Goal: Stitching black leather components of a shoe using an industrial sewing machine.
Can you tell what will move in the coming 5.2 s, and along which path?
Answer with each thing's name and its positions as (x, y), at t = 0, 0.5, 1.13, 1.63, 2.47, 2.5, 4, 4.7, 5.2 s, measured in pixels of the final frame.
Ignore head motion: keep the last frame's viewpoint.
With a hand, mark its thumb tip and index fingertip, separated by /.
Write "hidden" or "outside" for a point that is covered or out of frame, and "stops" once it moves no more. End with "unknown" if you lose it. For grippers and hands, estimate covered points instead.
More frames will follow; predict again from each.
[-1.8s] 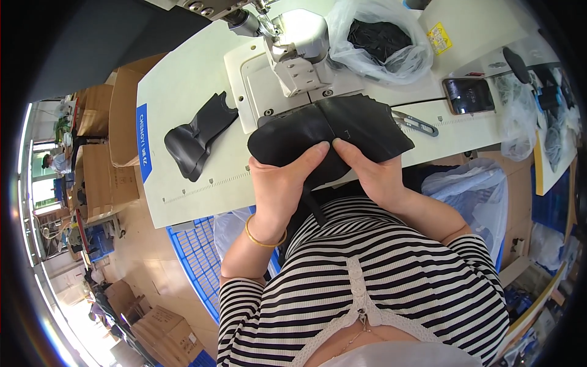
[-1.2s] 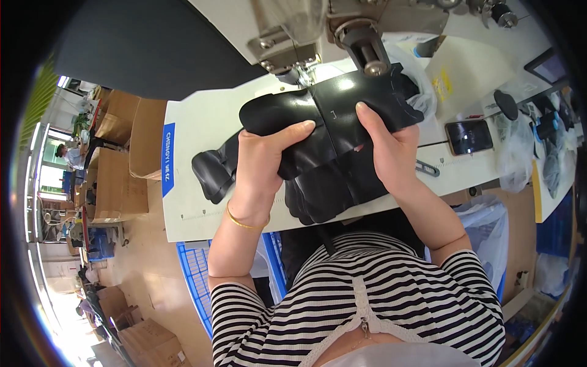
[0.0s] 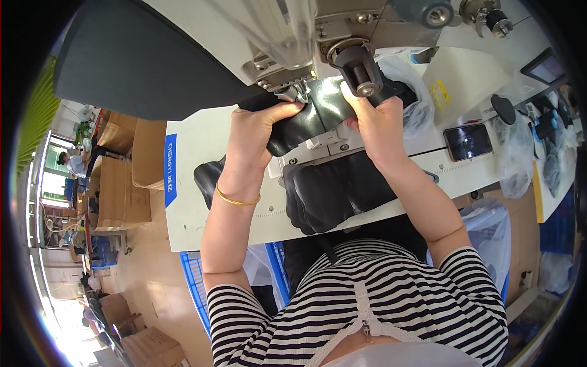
black leather shoe upper: (318, 110) (315, 110) (328, 153) (332, 163) (334, 165) (334, 165) (316, 110) stops
left hand: (296, 105)/(292, 97) (288, 103)/(291, 96) (308, 168)/(309, 154) (324, 178)/(317, 161) (322, 175)/(313, 162) (323, 176)/(315, 163) (295, 104)/(294, 100) stops
right hand: (345, 86)/(341, 97) (343, 84)/(336, 90) (344, 158)/(343, 139) (343, 175)/(341, 157) (342, 179)/(342, 159) (342, 179)/(342, 160) (346, 88)/(340, 89) stops

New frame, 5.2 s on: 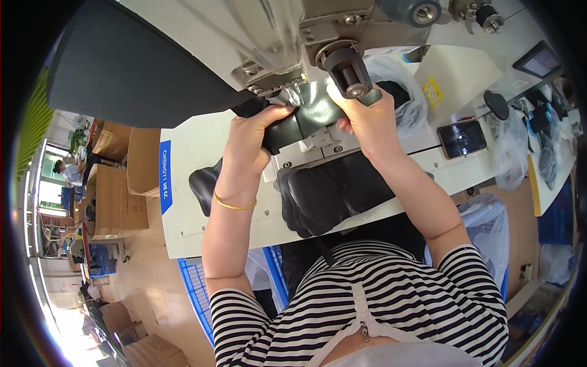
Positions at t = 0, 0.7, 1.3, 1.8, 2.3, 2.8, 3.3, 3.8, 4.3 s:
black leather shoe upper: (310, 110) (294, 140) (225, 174) (223, 181) stops
black leather shoe upper: (333, 191) (333, 191) (333, 191) (333, 191) (333, 191) (327, 183) (330, 190) (326, 188) (320, 187)
left hand: (284, 105)/(285, 101) (255, 140)/(259, 131) (219, 184)/(207, 180) (270, 193)/(274, 191) (278, 195)/(281, 194) (311, 192)/(316, 191) (310, 192)/(312, 188) (311, 192)/(313, 190) (316, 193)/(314, 187)
right hand: (334, 88)/(330, 90) (342, 124)/(335, 130) (343, 225)/(330, 212) (338, 225)/(332, 213) (330, 225)/(331, 215) (336, 206)/(338, 198) (382, 95)/(381, 92) (335, 195)/(330, 189) (339, 219)/(346, 227)

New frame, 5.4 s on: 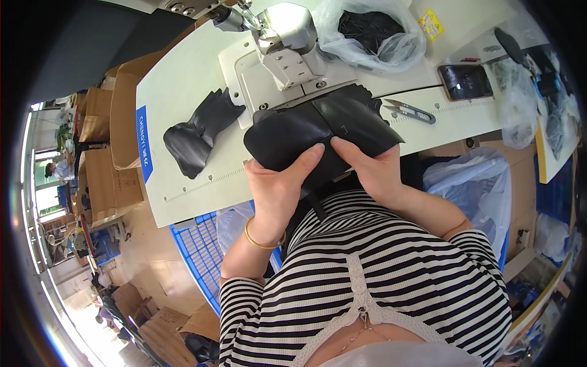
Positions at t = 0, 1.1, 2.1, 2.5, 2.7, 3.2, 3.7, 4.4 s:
black leather shoe upper: (323, 134) (332, 136) (295, 70) (279, 41) (278, 39) (277, 38) (277, 35) (301, 84)
small black strip: (326, 141) (327, 142) (283, 81) hidden hidden hidden hidden (286, 99)
left hand: (318, 149)/(309, 134) (309, 133)/(306, 120) (275, 83)/(266, 69) (256, 41)/(252, 33) (256, 39)/(252, 31) (256, 39)/(252, 34) (248, 35)/(250, 31) (276, 111)/(276, 90)
right hand: (338, 143)/(335, 122) (339, 147)/(342, 127) (332, 56)/(329, 62) (310, 11)/(304, 27) (311, 9)/(302, 21) (308, 10)/(300, 23) (304, 8)/(297, 21) (315, 93)/(315, 71)

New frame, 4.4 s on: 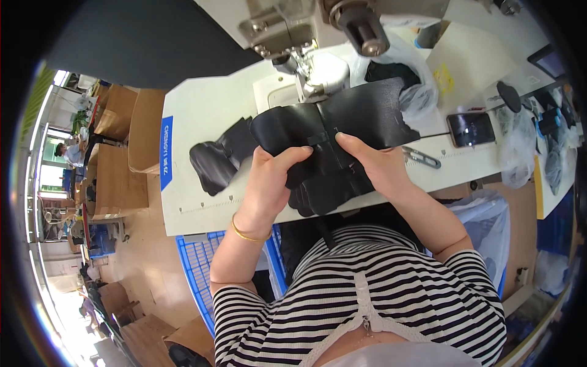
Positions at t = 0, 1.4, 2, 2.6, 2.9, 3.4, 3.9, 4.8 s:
black leather shoe upper: (332, 128) (333, 141) (324, 117) (317, 85) (318, 87) (317, 86) (316, 84) (301, 91)
small black strip: (318, 139) (332, 151) (317, 124) hidden hidden hidden hidden hidden
left hand: (308, 149)/(310, 131) (325, 156)/(318, 138) (307, 126)/(308, 113) (295, 77)/(295, 76) (296, 80)/(295, 77) (297, 80)/(294, 75) (294, 78)/(293, 73) (254, 91)/(258, 85)
right hand: (343, 137)/(344, 119) (341, 154)/(343, 137) (360, 105)/(356, 107) (343, 58)/(345, 63) unknown

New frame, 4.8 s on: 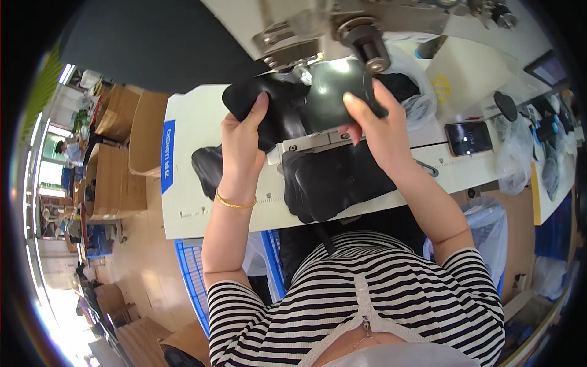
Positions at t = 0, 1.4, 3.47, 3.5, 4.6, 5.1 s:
black leather shoe upper: (306, 99) (227, 160) stops
black leather shoe upper: (337, 178) (337, 178) (353, 182) stops
left hand: (260, 97)/(264, 91) (317, 177)/(301, 168) (339, 195)/(332, 175) (339, 195)/(332, 176) stops
right hand: (353, 97)/(346, 91) (354, 184)/(352, 182) (367, 185)/(363, 176) (366, 186)/(362, 176) (356, 196)/(358, 179) (356, 197)/(357, 178)

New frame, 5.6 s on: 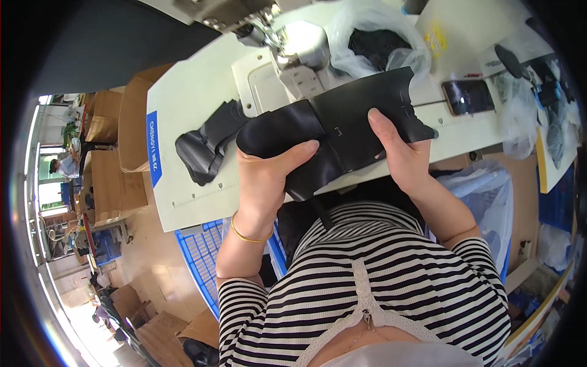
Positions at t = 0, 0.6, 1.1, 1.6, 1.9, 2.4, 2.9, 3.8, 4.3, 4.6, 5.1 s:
black leather shoe upper: (333, 128) (305, 81) (296, 58) (295, 58) (296, 56) (295, 55) (295, 55) (295, 52) (293, 56) (315, 115) (325, 124)
small black strip: (321, 142) (293, 88) hidden hidden hidden hidden hidden hidden hidden (309, 123) (323, 134)
left hand: (314, 145)/(304, 123) (283, 93)/(275, 73) (270, 56)/(267, 52) (269, 56)/(266, 50) (270, 56)/(268, 50) (269, 55)/(268, 50) (270, 55)/(267, 46) (262, 50)/(266, 45) (267, 66)/(267, 54) (300, 129)/(294, 109) (317, 140)/(312, 122)
right hand: (372, 117)/(364, 108) (346, 50)/(344, 62) (333, 20)/(326, 29) (332, 19)/(326, 29) (333, 19)/(327, 27) (332, 20)/(326, 28) (333, 19)/(326, 29) (322, 22)/(328, 24) (327, 27)/(332, 30) (335, 112)/(329, 97) (332, 137)/(327, 125)

